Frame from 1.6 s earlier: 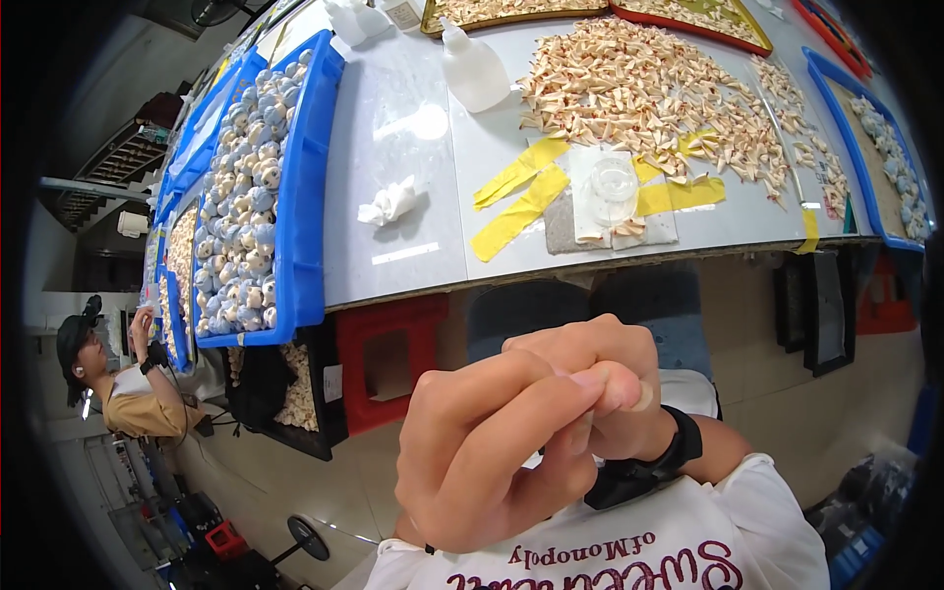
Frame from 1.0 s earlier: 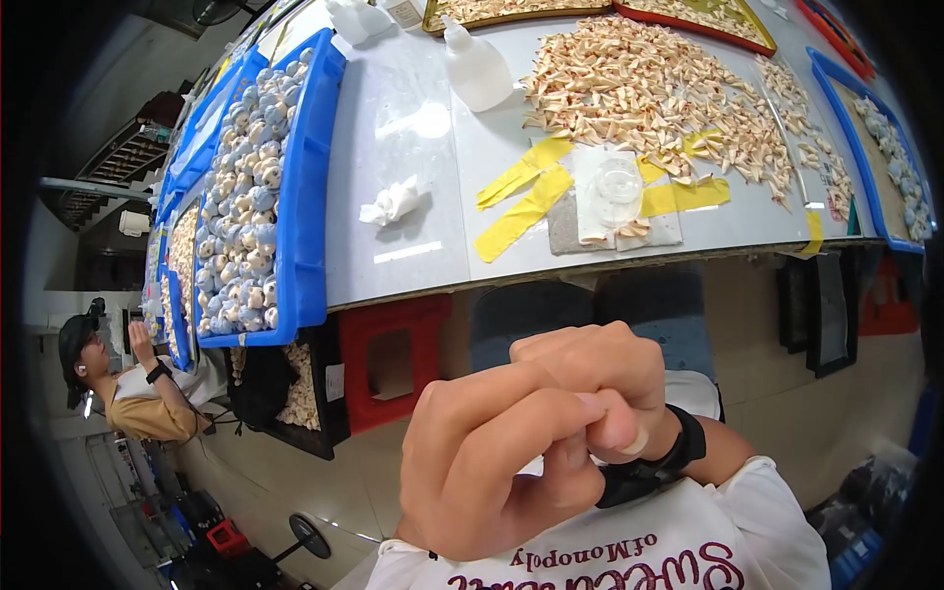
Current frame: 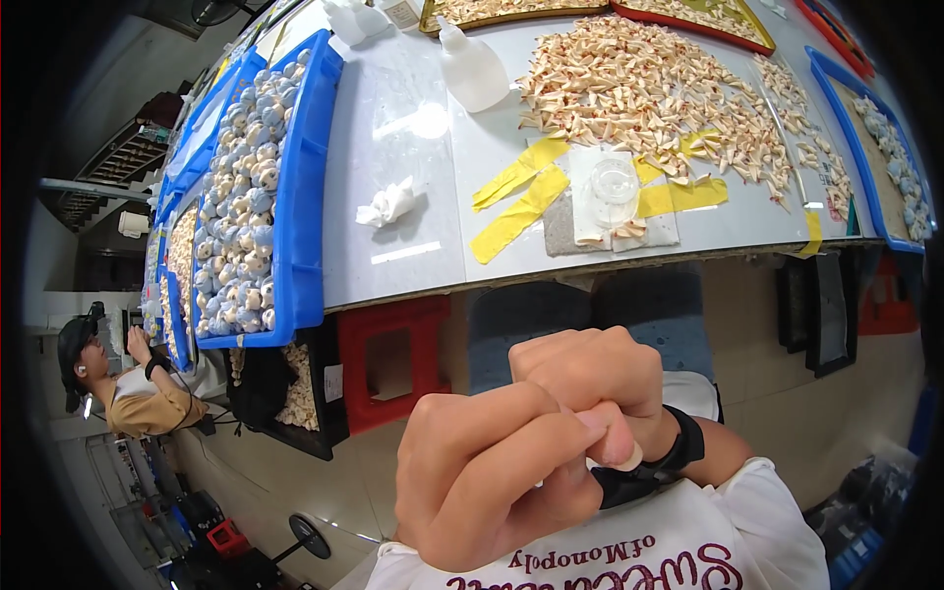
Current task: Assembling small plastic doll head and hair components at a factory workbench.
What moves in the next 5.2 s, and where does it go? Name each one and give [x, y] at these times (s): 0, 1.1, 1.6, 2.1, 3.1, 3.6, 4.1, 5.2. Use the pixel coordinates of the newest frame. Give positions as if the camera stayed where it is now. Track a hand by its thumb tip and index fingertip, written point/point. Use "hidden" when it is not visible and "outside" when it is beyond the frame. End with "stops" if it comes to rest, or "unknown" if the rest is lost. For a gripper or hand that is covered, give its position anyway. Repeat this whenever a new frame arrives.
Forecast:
left hand: [549, 432]/[565, 417] [556, 427]/[569, 410] [563, 422]/[565, 410] [551, 408]/[580, 391] [562, 408]/[577, 394] [555, 416]/[563, 405] [563, 427]/[571, 409] [556, 408]/[560, 392]
right hand: [591, 446]/[549, 422] [606, 441]/[553, 425] [612, 434]/[549, 444] [610, 401]/[560, 445] [613, 406]/[560, 443] [620, 426]/[561, 449] [616, 422]/[570, 453] [607, 428]/[553, 448]

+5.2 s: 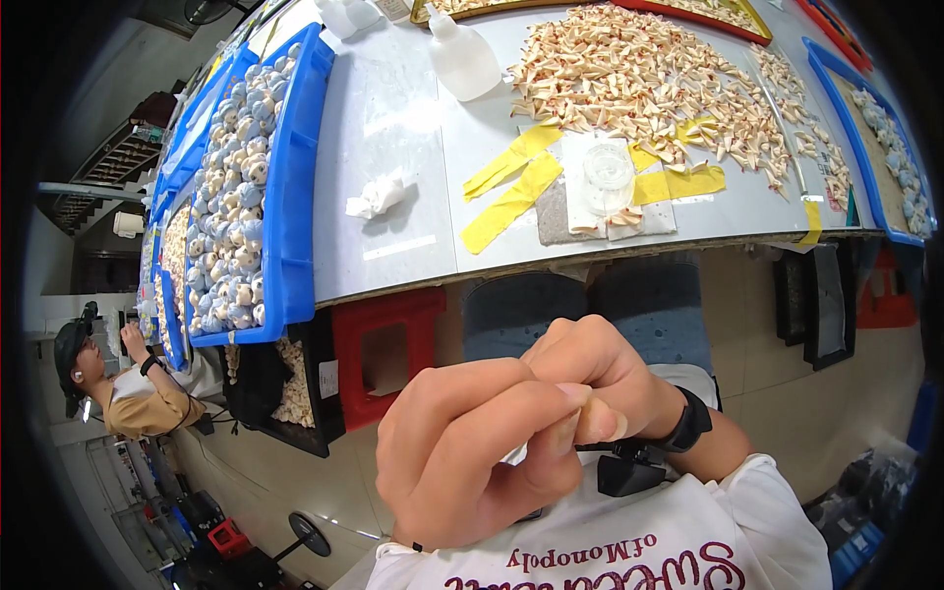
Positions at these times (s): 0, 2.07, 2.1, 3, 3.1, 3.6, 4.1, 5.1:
left hand: [550, 401]/[553, 384] [555, 400]/[564, 378] [556, 401]/[565, 378] [537, 400]/[545, 384] [544, 396]/[551, 378] [579, 411]/[561, 386] [602, 417]/[592, 379] [757, 422]/[751, 375]
right hand: [604, 422]/[548, 443] [555, 387]/[552, 390] [554, 386]/[553, 390] [540, 359]/[529, 374] [549, 355]/[536, 371] [562, 381]/[539, 377] [604, 399]/[570, 390] [770, 392]/[721, 388]

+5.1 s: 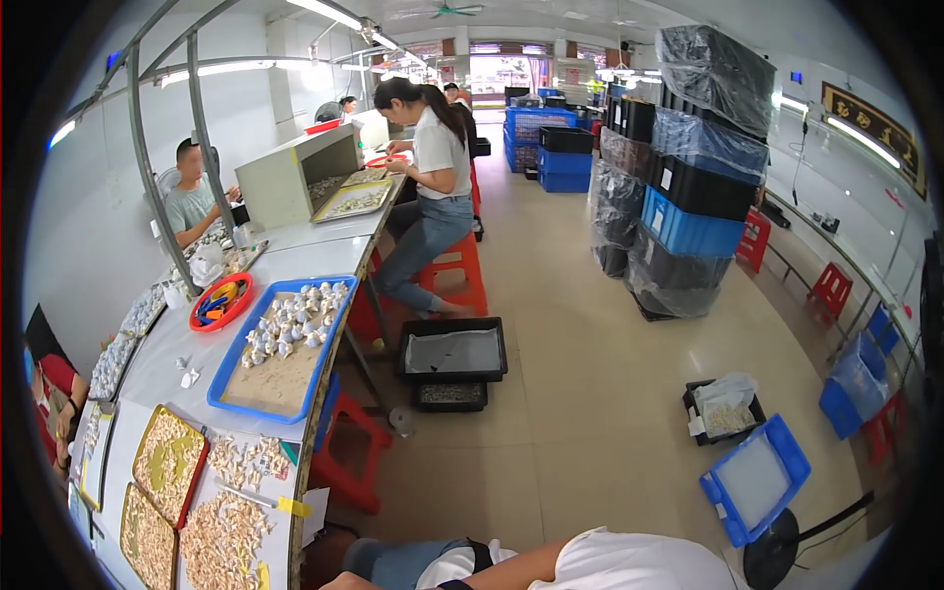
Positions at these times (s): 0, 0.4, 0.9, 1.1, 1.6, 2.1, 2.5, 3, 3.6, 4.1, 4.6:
left hand: outside outside outside outside outside outside outside outside outside/[354, 588] outside/[356, 585] outside/[363, 579]
right hand: outside outside outside outside outside outside outside outside outside [357, 589]/outside [364, 584]/outside

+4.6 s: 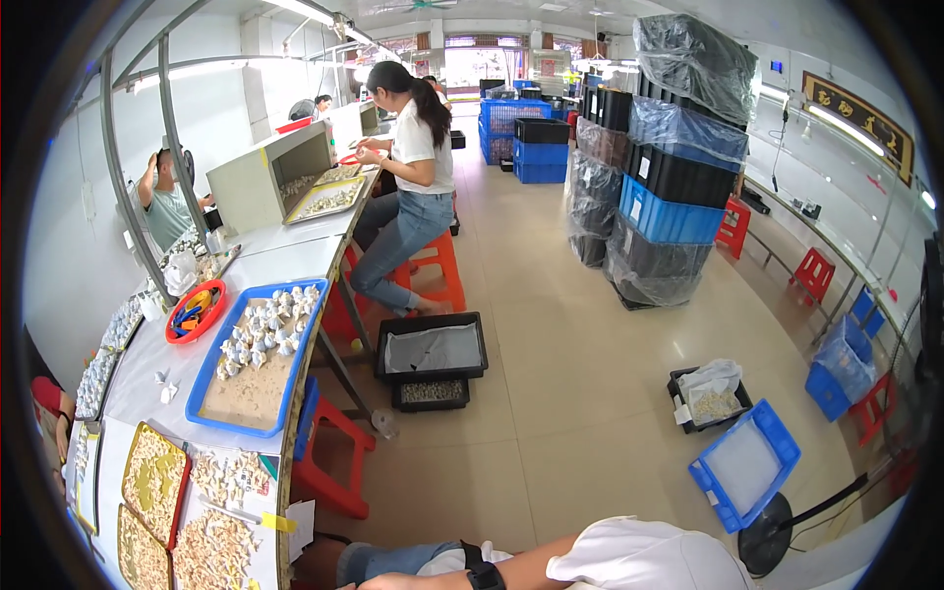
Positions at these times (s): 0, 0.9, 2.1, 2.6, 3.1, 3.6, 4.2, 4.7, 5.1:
left hand: outside outside/[354, 589] outside outside outside outside outside outside outside

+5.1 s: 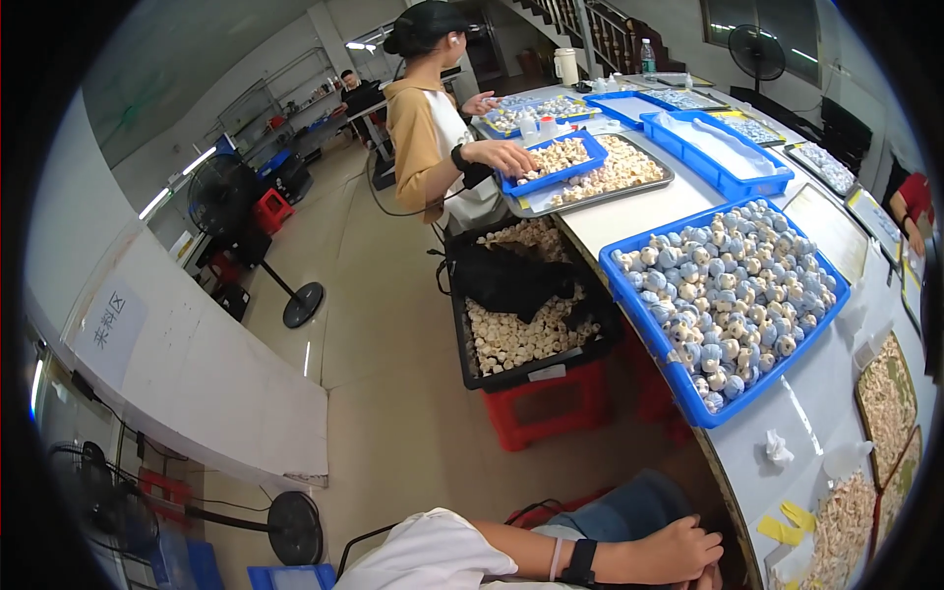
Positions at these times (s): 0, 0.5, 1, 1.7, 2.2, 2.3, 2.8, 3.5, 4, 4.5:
left hand: [700, 566]/[702, 556] [705, 572]/[710, 561] [690, 580]/[690, 573] [707, 585]/[711, 579] outside/[718, 587] outside outside outside outside outside
right hand: [712, 562]/[696, 557] [712, 567]/[697, 577] [702, 574]/[688, 587] [709, 578]/outside [711, 583]/outside [710, 587]/outside outside/[696, 575] outside/[694, 580] outside/[702, 586] outside

